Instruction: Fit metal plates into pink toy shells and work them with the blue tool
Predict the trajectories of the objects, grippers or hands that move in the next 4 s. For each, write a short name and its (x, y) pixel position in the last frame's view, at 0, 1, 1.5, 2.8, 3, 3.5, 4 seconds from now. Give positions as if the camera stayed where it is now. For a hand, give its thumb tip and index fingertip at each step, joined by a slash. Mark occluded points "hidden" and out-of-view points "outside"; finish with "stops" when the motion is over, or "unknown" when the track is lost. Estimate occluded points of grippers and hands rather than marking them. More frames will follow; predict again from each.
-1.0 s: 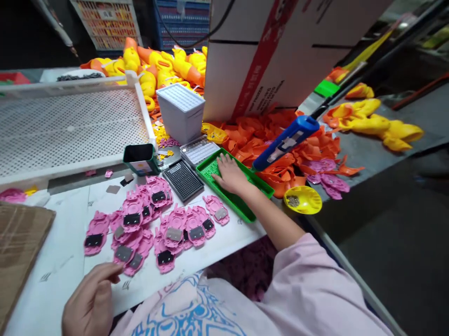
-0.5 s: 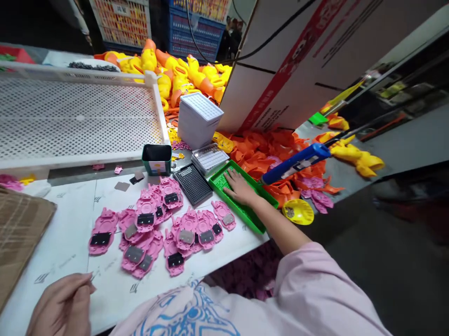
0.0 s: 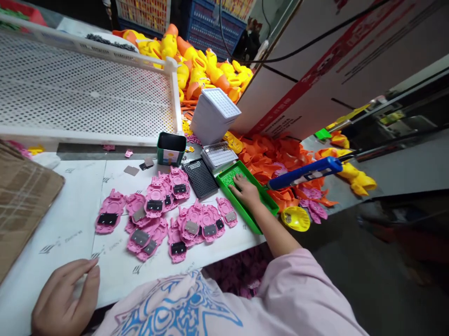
blue electric screwdriver: (305, 174) (305, 174) (305, 174) (338, 195) (343, 209) (339, 211) (339, 217)
pink toy shell with metal plate: (227, 212) (227, 212) (227, 212) (250, 235) stops
left hand: (96, 269)/(96, 266) (122, 317)/(128, 295) (241, 259)/(241, 243) (249, 260)/(254, 247) (252, 262)/(256, 246) (253, 261)/(255, 248) (254, 258)/(255, 247)
right hand: (230, 187)/(229, 180) (232, 249)/(235, 235) (315, 215)/(308, 201) (335, 205)/(313, 185) (314, 218)/(309, 195) (309, 216)/(306, 208) (303, 218)/(306, 205)

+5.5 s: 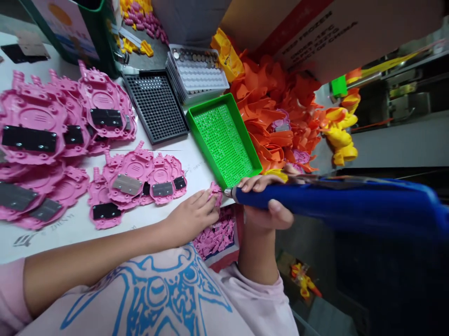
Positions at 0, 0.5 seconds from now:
blue electric screwdriver: (333, 203) (340, 186)
right hand: (277, 204)/(270, 192) (288, 182)/(297, 167)

